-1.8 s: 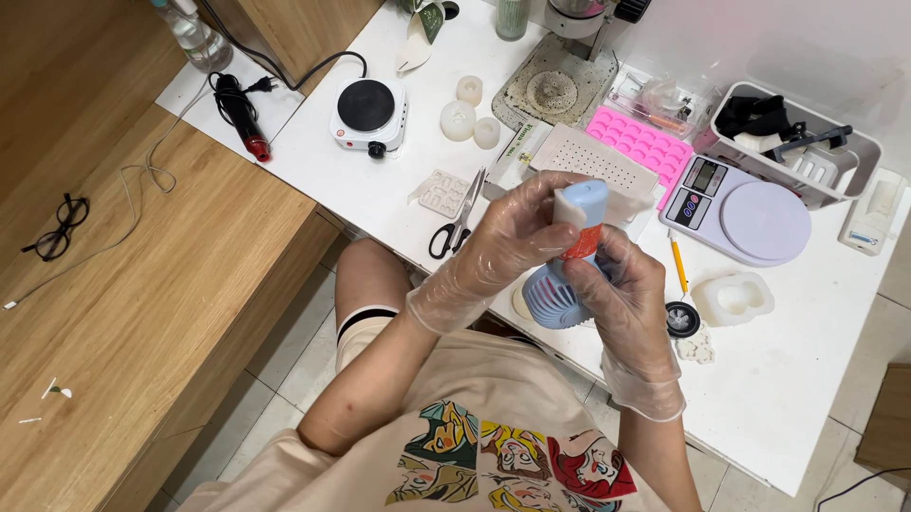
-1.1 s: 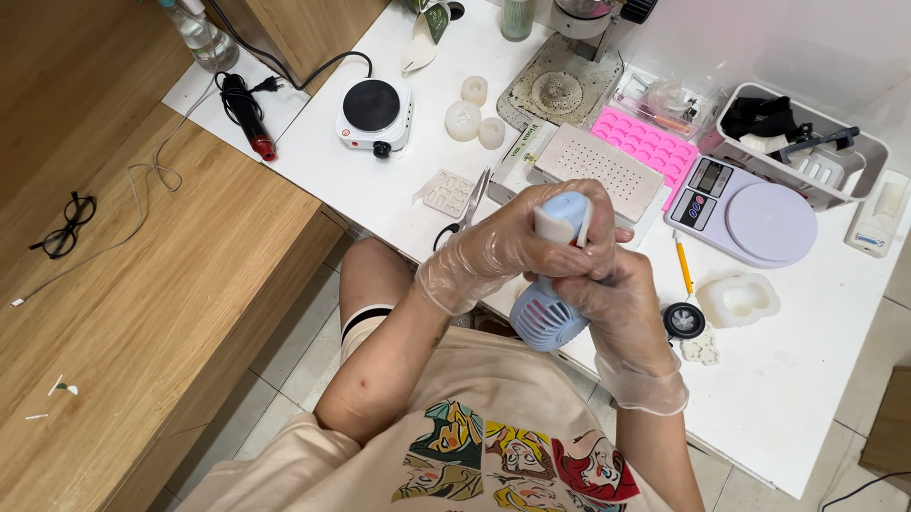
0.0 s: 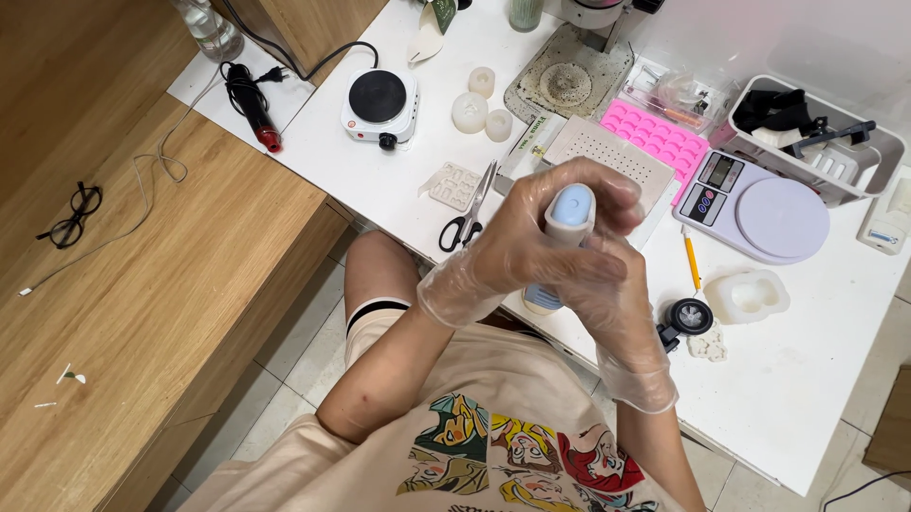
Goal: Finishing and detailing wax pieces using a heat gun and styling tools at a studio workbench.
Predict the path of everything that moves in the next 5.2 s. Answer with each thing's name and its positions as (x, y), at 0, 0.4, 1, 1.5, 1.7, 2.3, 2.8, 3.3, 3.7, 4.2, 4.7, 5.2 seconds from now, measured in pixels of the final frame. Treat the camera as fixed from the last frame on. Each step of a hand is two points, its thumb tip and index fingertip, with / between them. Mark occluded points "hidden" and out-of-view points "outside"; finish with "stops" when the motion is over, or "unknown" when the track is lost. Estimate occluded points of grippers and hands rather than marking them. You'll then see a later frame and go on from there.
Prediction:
light blue handheld fan with red band: (558, 256) (559, 256) (559, 253) (559, 253) (554, 253) (562, 239) (565, 256) (569, 262) (555, 206) (694, 269) (663, 259) (658, 263)
thin white wax sheet: (568, 230) (564, 231) (555, 230) (545, 216) (549, 200) (557, 163) (577, 183) (594, 196) (690, 157) (833, 212) (792, 227) (656, 186)
left hand: (637, 265)/(630, 211) (609, 244)/(594, 230) (620, 244)/(594, 237) (606, 225)/(588, 189) (594, 212)/(569, 211) (558, 199)/(579, 172) (570, 225)/(574, 168) (579, 247)/(564, 156) (594, 190)/(585, 149) (729, 252)/(716, 244) (694, 257)/(669, 205) (646, 198)/(655, 187)
right hand: (539, 264)/(560, 214) (541, 282)/(549, 252) (538, 272)/(547, 232) (542, 264)/(551, 221) (538, 268)/(545, 229) (569, 245)/(598, 219) (592, 194)/(616, 154) (625, 198)/(632, 159) (712, 160)/(729, 140) (844, 228)/(885, 206) (807, 243)/(830, 233) (678, 199)/(684, 191)

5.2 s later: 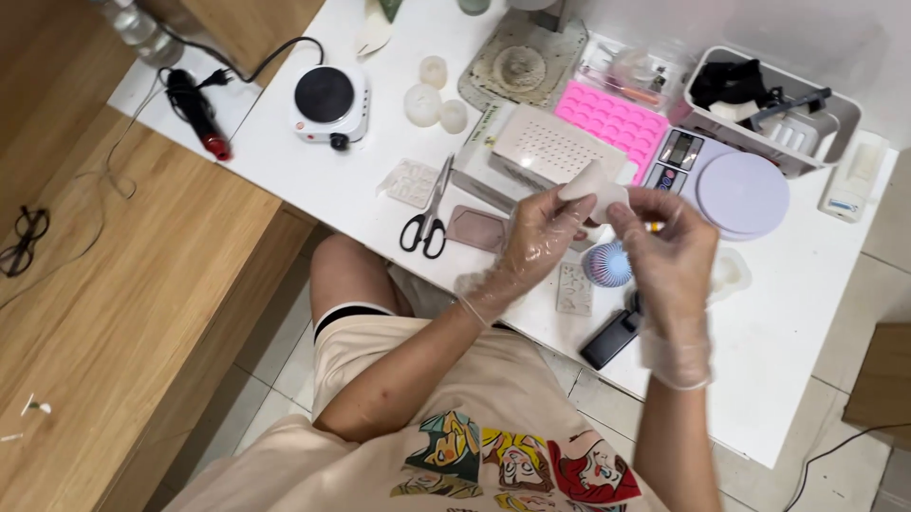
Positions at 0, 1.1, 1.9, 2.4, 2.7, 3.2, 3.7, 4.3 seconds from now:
thin white wax sheet: (596, 191) (565, 213) (567, 207) (572, 205) (570, 204) (576, 209) (576, 232) (558, 230)
left hand: (589, 203)/(599, 189) (552, 222)/(550, 222) (553, 222)/(547, 226) (564, 218)/(566, 218) (562, 218)/(561, 220) (568, 221)/(575, 211) (563, 225)/(591, 240) (555, 209)/(564, 197)
right hand: (617, 206)/(623, 196) (619, 211)/(612, 207) (592, 229)/(590, 229) (604, 213)/(598, 205) (606, 223)/(601, 212) (599, 215)/(598, 209) (588, 206)/(591, 201) (571, 205)/(583, 203)

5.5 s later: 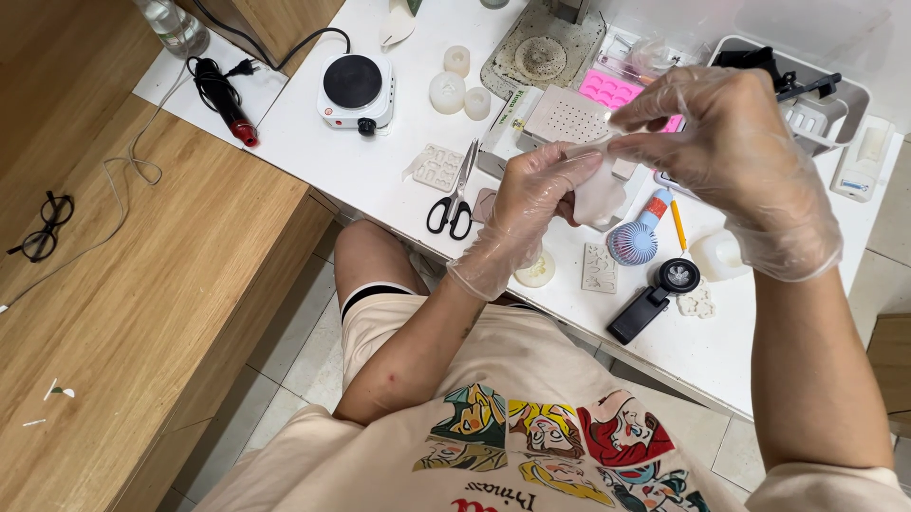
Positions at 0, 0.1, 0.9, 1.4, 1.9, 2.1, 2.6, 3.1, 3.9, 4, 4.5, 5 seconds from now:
thin white wax sheet: (599, 182) (599, 182) (599, 183) (583, 129) (602, 126) (602, 131) (587, 135) (591, 128) (588, 148) (564, 164) (391, 227) hidden
left hand: (594, 157)/(601, 158) (594, 159)/(601, 160) (598, 160)/(602, 172) (542, 128)/(564, 121) (518, 121)/(567, 113) (553, 145)/(568, 124) (578, 156)/(570, 122) (577, 165)/(565, 130) (557, 138)/(586, 113) (543, 141)/(596, 129) (367, 199)/(403, 207) (350, 161)/(352, 188)
right hand: (615, 148)/(624, 125) (616, 152)/(627, 127) (611, 150)/(616, 123) (646, 120)/(623, 137) (641, 132)/(643, 131) (630, 135)/(641, 140) (597, 145)/(618, 157) (605, 162)/(605, 139) (607, 156)/(593, 146) (570, 172)/(558, 166) (533, 237)/(538, 245) (570, 253)/(577, 266)

